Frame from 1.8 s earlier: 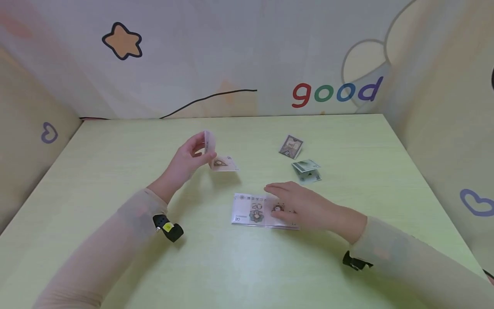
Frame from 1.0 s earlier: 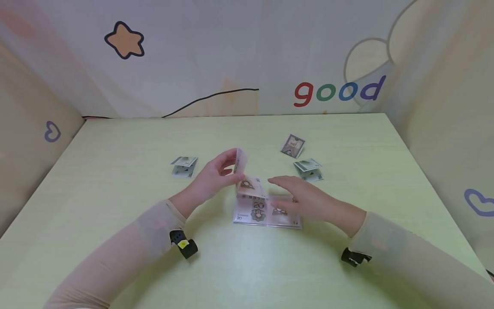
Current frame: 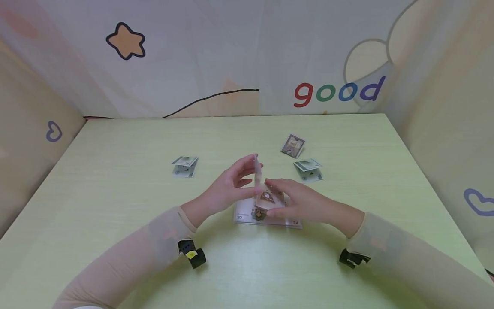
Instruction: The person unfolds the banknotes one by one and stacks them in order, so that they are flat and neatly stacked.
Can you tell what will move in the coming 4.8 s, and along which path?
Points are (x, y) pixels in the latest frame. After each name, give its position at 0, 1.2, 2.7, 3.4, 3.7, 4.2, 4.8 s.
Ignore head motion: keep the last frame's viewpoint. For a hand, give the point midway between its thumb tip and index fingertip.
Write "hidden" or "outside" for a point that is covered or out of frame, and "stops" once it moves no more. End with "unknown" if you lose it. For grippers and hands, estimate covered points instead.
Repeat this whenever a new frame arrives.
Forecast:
pink 20 banknote: (262, 191) (260, 198) (267, 208) stops
left hand: (261, 170) (249, 198) (265, 225) (263, 228) (262, 228) (264, 232) (263, 233)
right hand: (267, 193) (276, 194) (278, 220) (271, 215) stops

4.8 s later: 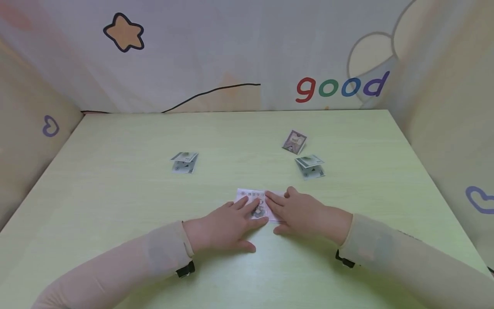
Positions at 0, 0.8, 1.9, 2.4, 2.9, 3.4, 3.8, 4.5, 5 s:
green banknote: (184, 162) (184, 162) (184, 162) (184, 162) (184, 162) (186, 161) (186, 161) (192, 168) (211, 173)
left hand: (264, 229) (264, 230) (257, 216) (217, 179) (192, 159) (185, 157) (186, 158) (192, 152) (208, 156)

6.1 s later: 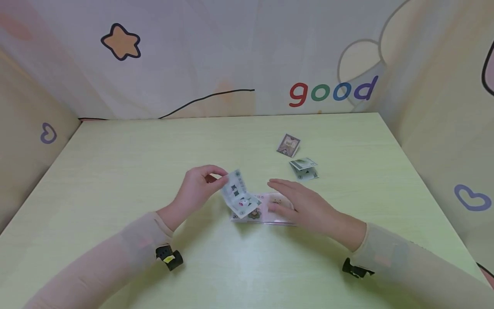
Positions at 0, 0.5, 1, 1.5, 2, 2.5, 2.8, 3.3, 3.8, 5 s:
green banknote: (239, 195) (250, 194) (259, 192) (260, 195) (261, 199) (262, 203) (261, 205) (261, 207) (264, 207) (266, 208)
left hand: (232, 177) (237, 181) (238, 182) (242, 182) (252, 199) (253, 202) (253, 203) (255, 206) (264, 224) (264, 223)
right hand: (269, 194) (266, 201) (270, 198) (272, 199) (271, 199) (273, 202) (274, 206) (278, 216) (279, 219) (280, 221)

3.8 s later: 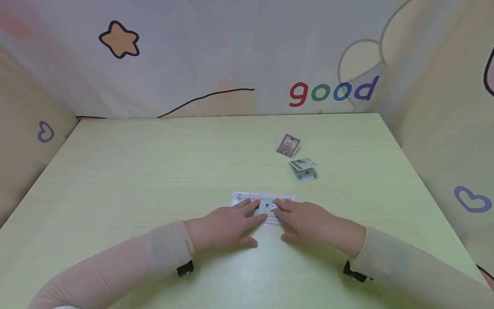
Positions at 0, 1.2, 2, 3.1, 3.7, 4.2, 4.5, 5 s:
green banknote: (303, 169) (303, 169) (303, 169) (304, 168) (303, 168) (303, 171) (289, 187) (278, 202)
left hand: (264, 225) (263, 224) (263, 225) (260, 217) (262, 216) (259, 199) (263, 177) (269, 180)
right hand: (279, 220) (279, 221) (297, 179) (312, 164) (314, 155) (308, 154) (293, 165) (279, 178)

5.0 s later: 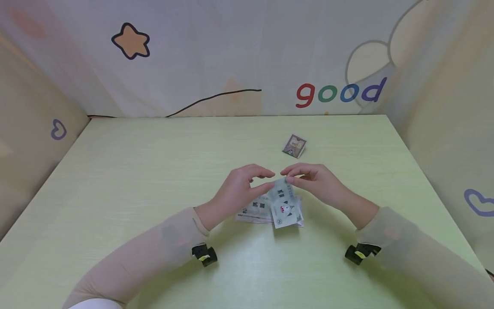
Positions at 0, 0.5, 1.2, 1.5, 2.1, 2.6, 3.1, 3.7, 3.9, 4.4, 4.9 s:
green banknote: (283, 202) (280, 207) (274, 196) (275, 194) (271, 200) (272, 200) (271, 200) (271, 202) (271, 205) (269, 207) (266, 208)
left hand: (275, 179) (277, 185) (256, 177) (251, 179) (262, 199) (267, 199) (268, 199) (266, 202) (264, 208) (267, 220) (269, 225)
right hand: (285, 178) (281, 183) (292, 200) (296, 195) (288, 193) (285, 198) (281, 198) (280, 202) (280, 206) (282, 213) (276, 216)

